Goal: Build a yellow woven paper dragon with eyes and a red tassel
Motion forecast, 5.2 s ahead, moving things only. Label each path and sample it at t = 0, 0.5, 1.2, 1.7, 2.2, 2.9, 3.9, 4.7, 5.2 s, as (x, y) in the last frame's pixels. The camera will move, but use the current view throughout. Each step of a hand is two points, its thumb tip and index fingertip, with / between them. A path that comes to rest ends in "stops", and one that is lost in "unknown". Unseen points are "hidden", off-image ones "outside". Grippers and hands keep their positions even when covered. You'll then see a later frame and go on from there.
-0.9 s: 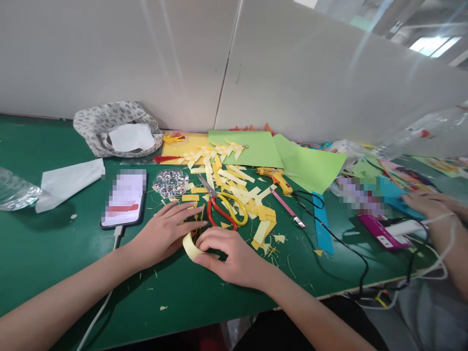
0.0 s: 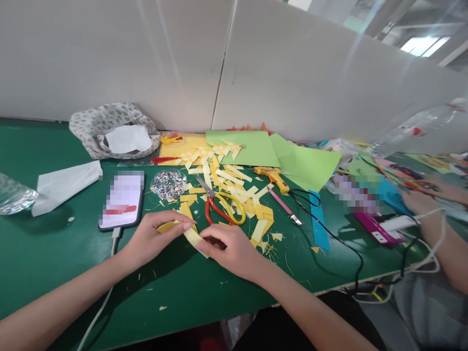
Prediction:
long pale yellow paper strip: (193, 237) (195, 227) (193, 223) (194, 225) (189, 237) (188, 220) stops
folded pale yellow paper strip: hidden hidden hidden hidden hidden hidden (224, 194) (201, 220) (224, 201)
golden yellow paper strip: (167, 226) (177, 220) (170, 228) (169, 226) (171, 219) (168, 221) (174, 232) (169, 232) (144, 257)
left hand: (191, 224)/(193, 223) (186, 211)/(187, 200) (180, 205)/(183, 200) (181, 208)/(187, 208) (184, 206)/(188, 212) (183, 208)/(181, 194) (185, 221)/(187, 195) (184, 215)/(189, 217) (168, 204)/(174, 203)
right hand: (200, 239)/(201, 242) (262, 212)/(272, 211) (281, 183)/(278, 180) (267, 189)/(266, 182) (235, 202)/(231, 193) (259, 192)/(254, 182) (237, 202)/(232, 203) (210, 222)/(209, 213) (218, 212)/(228, 221)

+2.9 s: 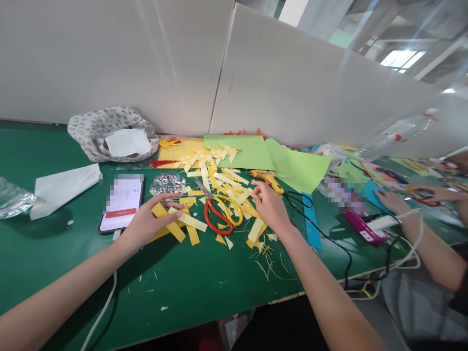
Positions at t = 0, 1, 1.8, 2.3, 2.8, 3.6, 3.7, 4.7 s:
long pale yellow paper strip: (189, 220) (189, 220) (189, 220) (189, 220) (189, 220) (168, 200) (170, 202) (150, 214)
folded pale yellow paper strip: hidden (223, 196) (202, 221) (223, 203) (202, 214) hidden hidden (217, 208)
golden yellow paper strip: (192, 232) (192, 232) (192, 232) (192, 232) (192, 232) (192, 232) (192, 232) (189, 221)
golden yellow paper strip: (169, 222) (175, 233) (172, 232) (151, 255) stops
left hand: (184, 210)/(181, 196) (185, 222)/(188, 198) (185, 216)/(190, 219) (169, 206)/(175, 205) (181, 216)/(187, 201) (172, 203)/(174, 189) (171, 203)/(173, 189) (163, 195)/(162, 189)
right hand: (256, 194)/(251, 184) (235, 204)/(231, 204) (209, 224)/(209, 215) (217, 213)/(226, 222) (215, 218)/(214, 225) (205, 224)/(195, 219) (207, 223)/(198, 219) (191, 236)/(194, 225)

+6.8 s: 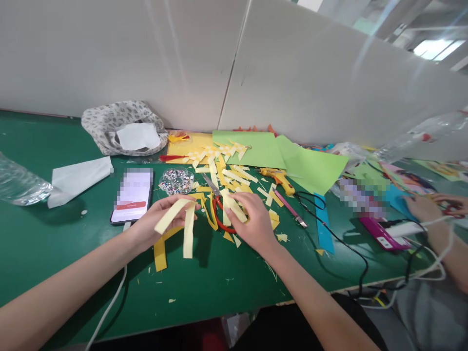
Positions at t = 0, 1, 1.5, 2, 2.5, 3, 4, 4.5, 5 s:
long pale yellow paper strip: (187, 214) (205, 231) (202, 228) (200, 227) (203, 225) (202, 227) (206, 231) (208, 230) (209, 227)
folded pale yellow paper strip: (235, 208) hidden hidden hidden (218, 205) stops
golden yellow paper strip: (181, 203) (189, 230) (195, 210) (195, 213) (193, 217) (194, 216) (202, 218) (203, 218) (204, 208)
left hand: (190, 205)/(192, 201) (205, 232)/(207, 227) (204, 219)/(204, 226) (204, 222)/(205, 221) (205, 221)/(203, 222) (206, 223)/(199, 222) (204, 223)/(194, 220) (204, 221)/(194, 218) (200, 215)/(193, 213)
right hand: (225, 211)/(227, 198) (213, 226)/(212, 228) (217, 222)/(219, 220) (216, 222)/(215, 223) (220, 222)/(219, 222) (210, 228)/(219, 224) (223, 221)/(229, 216) (216, 222)/(221, 213) (216, 221)/(222, 207)

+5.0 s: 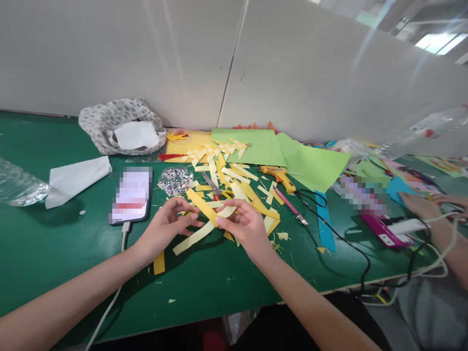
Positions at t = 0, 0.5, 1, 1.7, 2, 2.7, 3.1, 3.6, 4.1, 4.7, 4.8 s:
long pale yellow paper strip: (209, 226) (210, 229) (214, 229) (222, 213) (199, 180) (209, 195) (203, 184) (213, 197) stops
golden yellow paper strip: (203, 207) (196, 210) (202, 205) (187, 205) (167, 182) (179, 186) (168, 188) (177, 194) stops
golden yellow paper strip: hidden hidden hidden hidden (180, 225) (188, 252) (204, 221) (249, 194) (246, 197) stops
left hand: (199, 214)/(192, 212) (209, 232)/(201, 235) (208, 233)/(209, 233) (205, 224)/(200, 222) (187, 198)/(180, 200) (193, 203)/(186, 201) (189, 202)/(181, 206) (195, 209)/(188, 211) stops
right hand: (216, 220)/(222, 206) (214, 223)/(225, 203) (218, 219)/(229, 206) (213, 227)/(215, 213) (216, 221)/(212, 215) (203, 245)/(192, 229) (216, 221)/(213, 223) (244, 194)/(246, 195) (240, 199)/(241, 194) stops

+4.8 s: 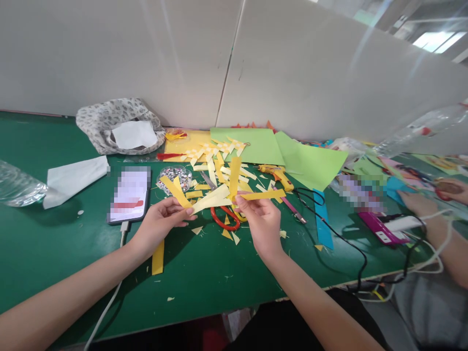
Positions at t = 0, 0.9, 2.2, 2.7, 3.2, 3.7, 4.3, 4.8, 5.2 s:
long pale yellow paper strip: (212, 199) (215, 208) (215, 210) (215, 208) (210, 216) (208, 231) (210, 236) (211, 235) (217, 239)
golden yellow paper strip: (176, 192) (184, 195) (184, 198) (183, 198) (186, 201) (193, 210) (199, 211) stops
golden yellow paper strip: (244, 195) (227, 217) (232, 198) (232, 203) (229, 205) (218, 213) (220, 224) (227, 227) (217, 228)
left hand: (193, 210)/(185, 213) (197, 215)/(189, 215) (197, 218)/(191, 215) (200, 220)/(191, 218) (198, 219)/(192, 219) (204, 232)/(201, 228) (206, 236)/(205, 230) (206, 237)/(201, 231) (206, 238)/(199, 234)
right hand: (238, 198)/(239, 193) (214, 218)/(214, 211) (227, 209)/(232, 208) (229, 214)/(231, 209) (229, 215)/(236, 214) (219, 220)/(226, 219) (220, 225)/(222, 204) (218, 230)/(215, 218) (212, 229)/(212, 229)

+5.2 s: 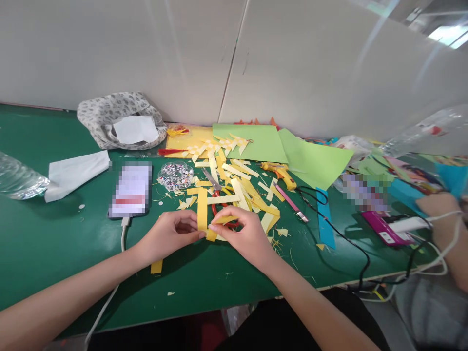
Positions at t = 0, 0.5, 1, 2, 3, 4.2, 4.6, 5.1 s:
long pale yellow paper strip: (218, 236) (221, 237) (224, 233) (216, 203) (215, 198) (214, 198) (222, 238) (219, 221)
golden yellow paper strip: (203, 210) (202, 212) (202, 213) (183, 189) (172, 192) (177, 187) (170, 236) (174, 225)
golden yellow paper strip: (219, 225) (215, 227) (213, 218) (188, 191) (177, 189) (182, 190) (182, 205) (180, 202)
golden yellow paper strip: (156, 266) (156, 266) (156, 266) (156, 266) (190, 235) (234, 189) (217, 201) (207, 210)
left hand: (207, 235)/(200, 231) (208, 239)/(203, 231) (208, 240)/(204, 223) (199, 215)/(197, 206) (194, 210)/(187, 209) (196, 211)/(195, 210) (207, 230)/(204, 230) (202, 222)/(202, 221)
right hand: (213, 226)/(213, 226) (212, 222)/(214, 220) (211, 227)/(216, 207) (231, 202)/(236, 196) (191, 253)/(187, 235) (242, 200)/(242, 190) (227, 205)/(231, 196) (219, 211)/(217, 213)

